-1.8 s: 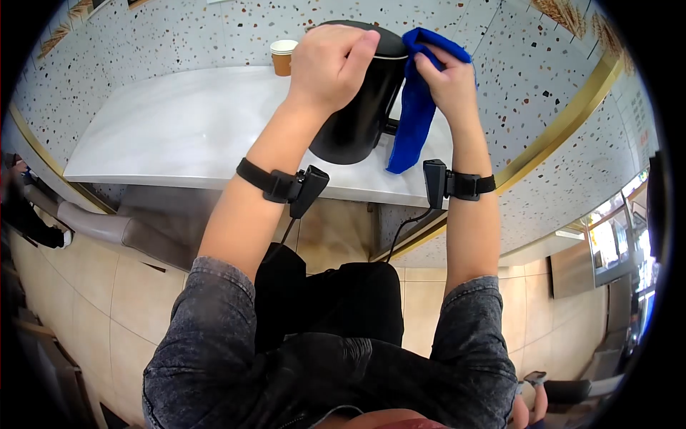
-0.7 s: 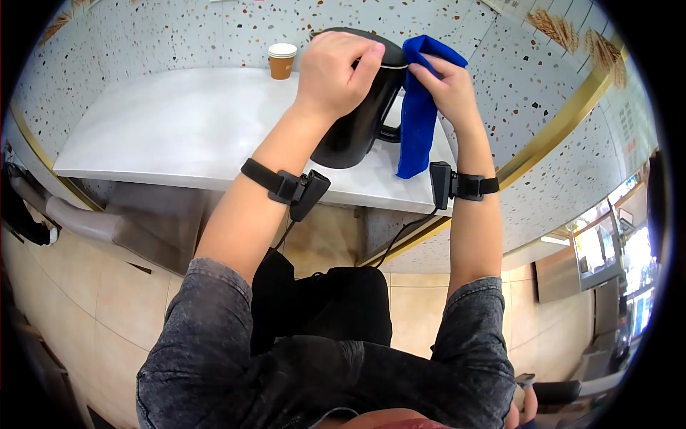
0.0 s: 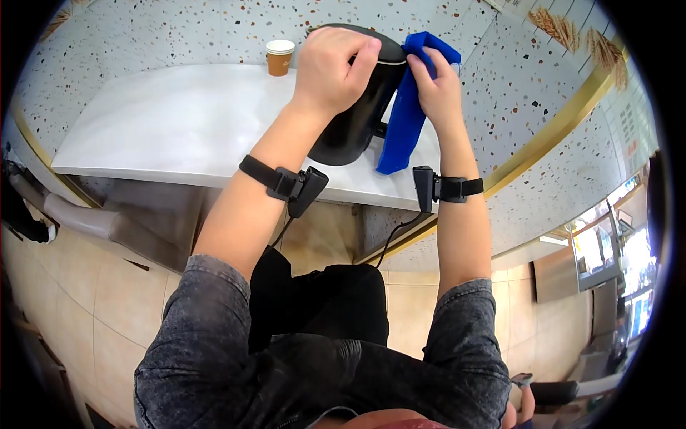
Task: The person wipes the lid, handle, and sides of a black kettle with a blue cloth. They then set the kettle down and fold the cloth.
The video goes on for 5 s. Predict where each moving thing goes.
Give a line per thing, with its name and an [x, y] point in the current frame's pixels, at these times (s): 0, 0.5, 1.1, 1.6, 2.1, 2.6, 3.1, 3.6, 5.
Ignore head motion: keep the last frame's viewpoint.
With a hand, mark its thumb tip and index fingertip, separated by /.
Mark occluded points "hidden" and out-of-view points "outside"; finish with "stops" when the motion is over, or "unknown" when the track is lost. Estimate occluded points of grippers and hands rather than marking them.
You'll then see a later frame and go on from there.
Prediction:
black kettle: [357, 109] [347, 99] [331, 94] [309, 100] [323, 98] [351, 98] [339, 98] [321, 89] [310, 105]
blue cloth: [408, 99] [410, 93] [373, 90] [358, 101] [380, 104] [405, 124] [381, 138] [273, 165] [365, 102]
left hand: [371, 39]/[373, 44] outside/[366, 34] outside/[337, 26] outside/[334, 34] [344, 0]/[346, 35] [359, 19]/[351, 33] [356, 24]/[348, 26] [283, 5]/[271, 9] [246, 49]/[269, 91]
right hand: [408, 56]/[414, 49] [429, 83]/[422, 65] [348, 48]/[352, 40] [330, 38]/[338, 36] [380, 56]/[383, 53] [419, 77]/[422, 73] [390, 119]/[390, 112] [279, 130]/[283, 125] [316, 23]/[327, 23]

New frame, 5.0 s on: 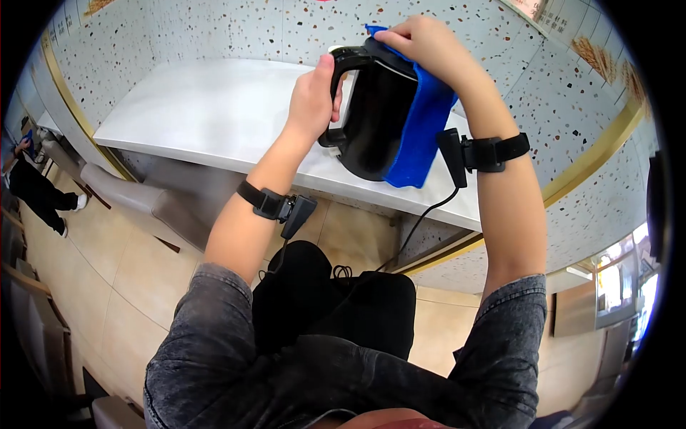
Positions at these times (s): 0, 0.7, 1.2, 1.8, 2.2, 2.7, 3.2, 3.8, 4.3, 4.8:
black kettle: [379, 112] [377, 112] [379, 114] [388, 108] [383, 111] [388, 112] [385, 112] [393, 113] [408, 118] [412, 120]
blue cloth: [427, 116] [409, 120] [411, 123] [445, 137] [426, 147] [465, 148] [428, 139] [479, 155] [475, 197] [432, 162]
left hand: [323, 50]/[340, 93] [325, 51]/[338, 94] [325, 51]/[337, 94] [325, 51]/[338, 93] [322, 50]/[342, 92] [321, 48]/[337, 93] [321, 48]/[336, 92] [320, 44]/[335, 85] [354, 38]/[341, 14] [428, 104]/[434, 57]
right hand: [387, 35]/[395, 35] [379, 51]/[379, 50] [406, 75]/[395, 66] [464, 75]/[461, 61] [408, 71]/[411, 64] [436, 73]/[435, 68] [409, 65]/[416, 67] [491, 95]/[492, 90] [519, 150]/[507, 144] [474, 115]/[475, 107]

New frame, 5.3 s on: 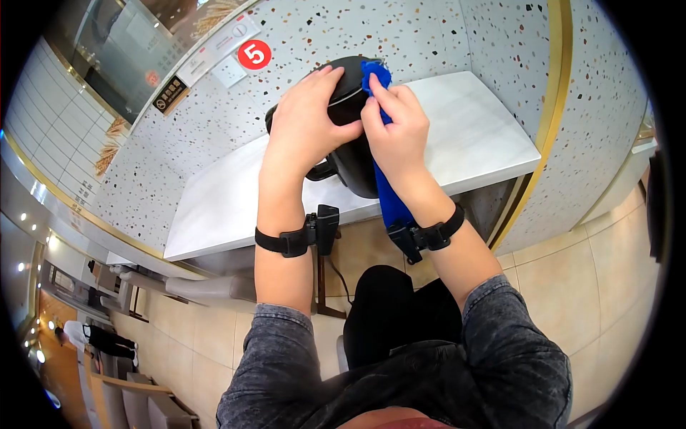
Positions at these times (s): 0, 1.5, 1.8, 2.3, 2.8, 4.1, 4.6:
black kettle: [352, 127] [353, 138] [349, 142] [358, 132] [353, 131] [344, 141] [341, 141]
blue cloth: [384, 177] [396, 170] [346, 93] [422, 164] [398, 195] [436, 142] [412, 156]
left hand: [354, 114]/[338, 67] [352, 111]/[336, 68] [348, 108]/[337, 68] [344, 108]/[335, 74] [335, 81]/[333, 73] [293, 83]/[315, 88] [296, 85]/[313, 88]
right hand: [373, 97]/[372, 77] [368, 96]/[364, 87] [341, 114]/[334, 108] [450, 90]/[435, 96] [373, 99]/[375, 85] [387, 61]/[378, 59] [357, 81]/[356, 77]

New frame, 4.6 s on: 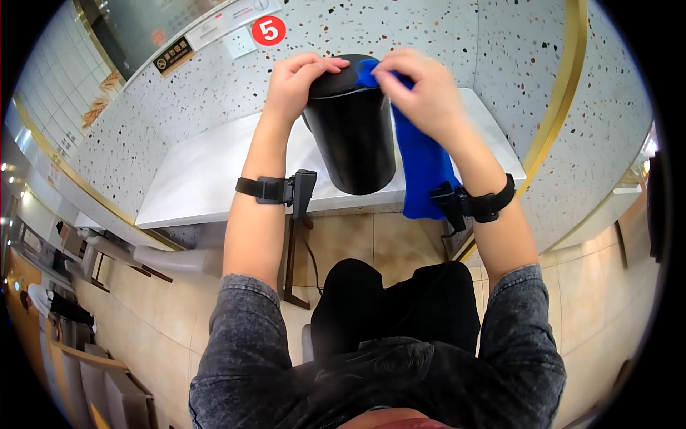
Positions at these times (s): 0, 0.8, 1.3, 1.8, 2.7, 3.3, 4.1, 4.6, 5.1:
blue cloth: [420, 150] [402, 164] [421, 127] [428, 112] [427, 115] [421, 116] [402, 130] [430, 152] [434, 178]
right hand: [384, 72]/[383, 68] [384, 94]/[380, 84] [390, 51]/[387, 58] [384, 67]/[380, 60] [376, 74]/[383, 65] [378, 72]/[383, 64] [389, 66]/[381, 61] [383, 146]/[386, 120] [427, 191]/[438, 156]

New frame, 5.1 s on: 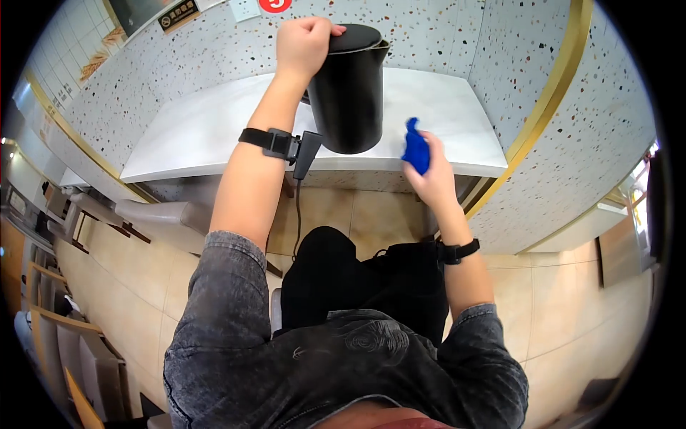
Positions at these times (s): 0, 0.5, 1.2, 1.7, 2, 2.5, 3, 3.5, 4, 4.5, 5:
black kettle: [347, 90] [350, 86] [353, 82] [350, 92] [338, 90] [345, 99] [347, 101] [345, 104] [346, 104] [352, 103] [344, 100]
blue cloth: [416, 148] [464, 227] [433, 225] [436, 161] [350, 114] [369, 147] [405, 106] [370, 139] [392, 119] [392, 136] [379, 104]
left hand: [325, 19]/[337, 30] [316, 28]/[308, 15] [295, 67]/[293, 65] [307, 90]/[303, 102] [306, 92]/[304, 104] [310, 93]/[306, 105] [309, 93]/[305, 104] [310, 94]/[306, 106] [311, 95]/[306, 106] [296, 88]/[294, 90] [298, 85]/[295, 88]
right hand: [408, 160]/[422, 128] [490, 221]/[473, 202] [460, 212]/[442, 195] [464, 158]/[450, 126] [364, 88]/[391, 65] [390, 132]/[401, 126] [386, 112]/[408, 93] [353, 155]/[355, 145] [369, 132]/[376, 120] [391, 147]/[396, 127] [389, 84]/[398, 87]

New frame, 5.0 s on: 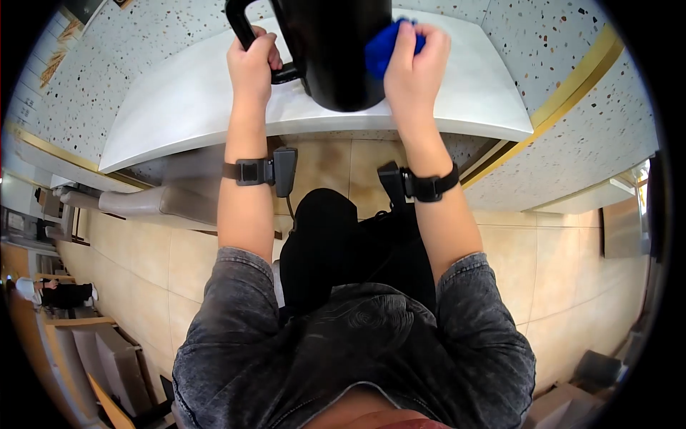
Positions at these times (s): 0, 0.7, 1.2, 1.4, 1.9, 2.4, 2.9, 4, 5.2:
black kettle: [337, 45] [342, 43] [339, 40] [331, 38] [318, 35] [332, 46] [304, 43] [297, 34] [285, 51]
blue cloth: [386, 49] [376, 131] [420, 183] [427, 185] [440, 183] [430, 190] [424, 189] [363, 79] [275, 16]
left hand: [274, 31]/[270, 36] [275, 34]/[270, 37] [272, 27]/[271, 30] [269, 19]/[267, 25] [233, 23]/[221, 9] outside [279, 9]/outside outside outside
right hand: [400, 24]/[411, 28] [378, 124]/[390, 120] [429, 169]/[426, 167] [430, 174]/[434, 169] [452, 170]/[447, 170] [419, 184]/[437, 169] [444, 172]/[432, 169] [367, 74]/[394, 62] [260, 10]/[295, 3]

